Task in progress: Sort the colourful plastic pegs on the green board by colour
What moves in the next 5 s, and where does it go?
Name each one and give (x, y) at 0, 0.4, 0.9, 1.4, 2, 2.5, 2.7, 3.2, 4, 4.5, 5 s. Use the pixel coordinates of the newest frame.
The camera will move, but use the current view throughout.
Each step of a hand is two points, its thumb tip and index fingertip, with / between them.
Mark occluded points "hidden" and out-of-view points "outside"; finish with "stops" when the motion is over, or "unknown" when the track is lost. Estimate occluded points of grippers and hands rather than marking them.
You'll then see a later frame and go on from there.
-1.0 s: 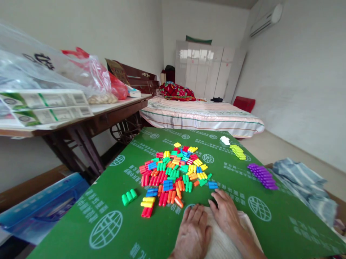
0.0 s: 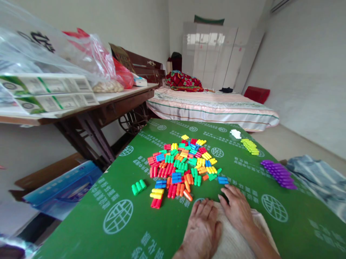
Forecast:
left hand: (219, 224)/(219, 208) (218, 222)/(219, 209) (214, 217)/(216, 205) (213, 218)/(215, 206) (215, 218)/(215, 206) (214, 216)/(215, 207) (211, 210)/(213, 201) (205, 192)/(201, 180) (199, 201)/(203, 189) (197, 197)/(196, 183) (200, 192)/(199, 191)

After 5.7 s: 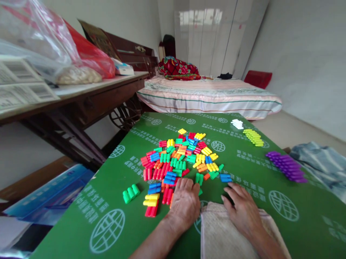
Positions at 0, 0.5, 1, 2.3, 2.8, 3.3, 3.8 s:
left hand: (194, 197)/(197, 194) (191, 191)/(198, 189) (191, 193)/(199, 191) (187, 174)/(189, 166) (151, 141)/(149, 139) (162, 132)/(158, 129) (165, 129)/(159, 127)

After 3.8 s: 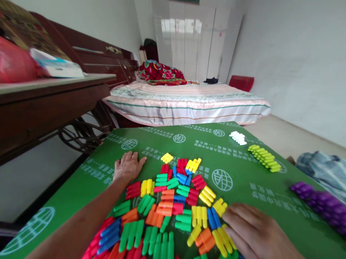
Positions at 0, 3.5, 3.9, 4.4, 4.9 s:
yellow multi-peg block: (191, 165) (219, 137) stops
single yellow peg: hidden (206, 168) (206, 167) (224, 143) (222, 140)

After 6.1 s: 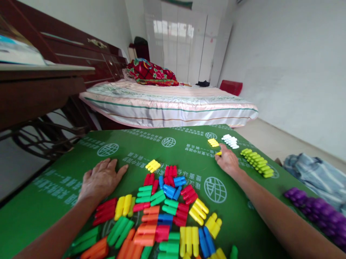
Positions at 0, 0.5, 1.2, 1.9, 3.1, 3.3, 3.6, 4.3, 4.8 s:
yellow three-peg block: (153, 166) (153, 166) (153, 166) (153, 166) (163, 155) (186, 148) (193, 159) stops
right hand: (217, 156)/(219, 146) (216, 148)/(224, 137) (216, 148)/(224, 137) (146, 174)/(158, 167) (163, 159)/(170, 158) (184, 153)/(191, 156) (192, 163)/(198, 165) stops

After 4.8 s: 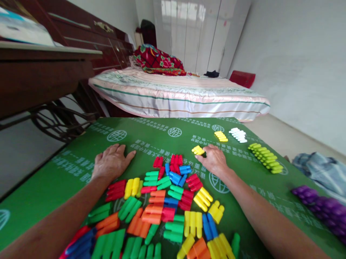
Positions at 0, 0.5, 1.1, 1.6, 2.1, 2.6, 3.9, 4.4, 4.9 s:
yellow pronged peg block: (217, 212) (217, 212) (218, 209) (224, 188) (226, 177) (227, 176) (227, 175) (223, 133) (221, 132)
right hand: (198, 156)/(203, 155) (201, 159)/(205, 152) (217, 200)/(218, 207) (225, 192)/(226, 189) (227, 184)/(227, 176) (228, 181)/(229, 180) (227, 178)/(229, 177) (221, 136)/(226, 137) (219, 134)/(224, 136)

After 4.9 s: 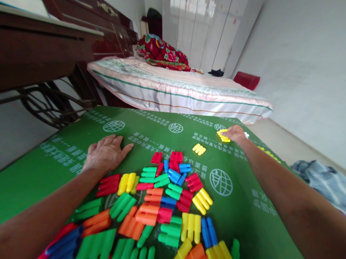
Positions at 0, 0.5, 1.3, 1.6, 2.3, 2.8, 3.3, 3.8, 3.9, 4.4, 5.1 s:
yellow pronged peg block: (223, 132) (223, 132) (224, 131) (224, 131) (223, 131) (225, 129) (218, 152) (218, 152) (218, 152) (218, 152) (219, 161)
right hand: (221, 134)/(226, 136) (220, 135)/(225, 136) (222, 130)/(226, 134) (222, 131)/(226, 134) (219, 134)/(226, 136) (221, 131)/(226, 134) (215, 154)/(222, 155) (214, 154)/(221, 155) (214, 154)/(221, 155) (214, 155)/(221, 155) (215, 165)/(222, 165)

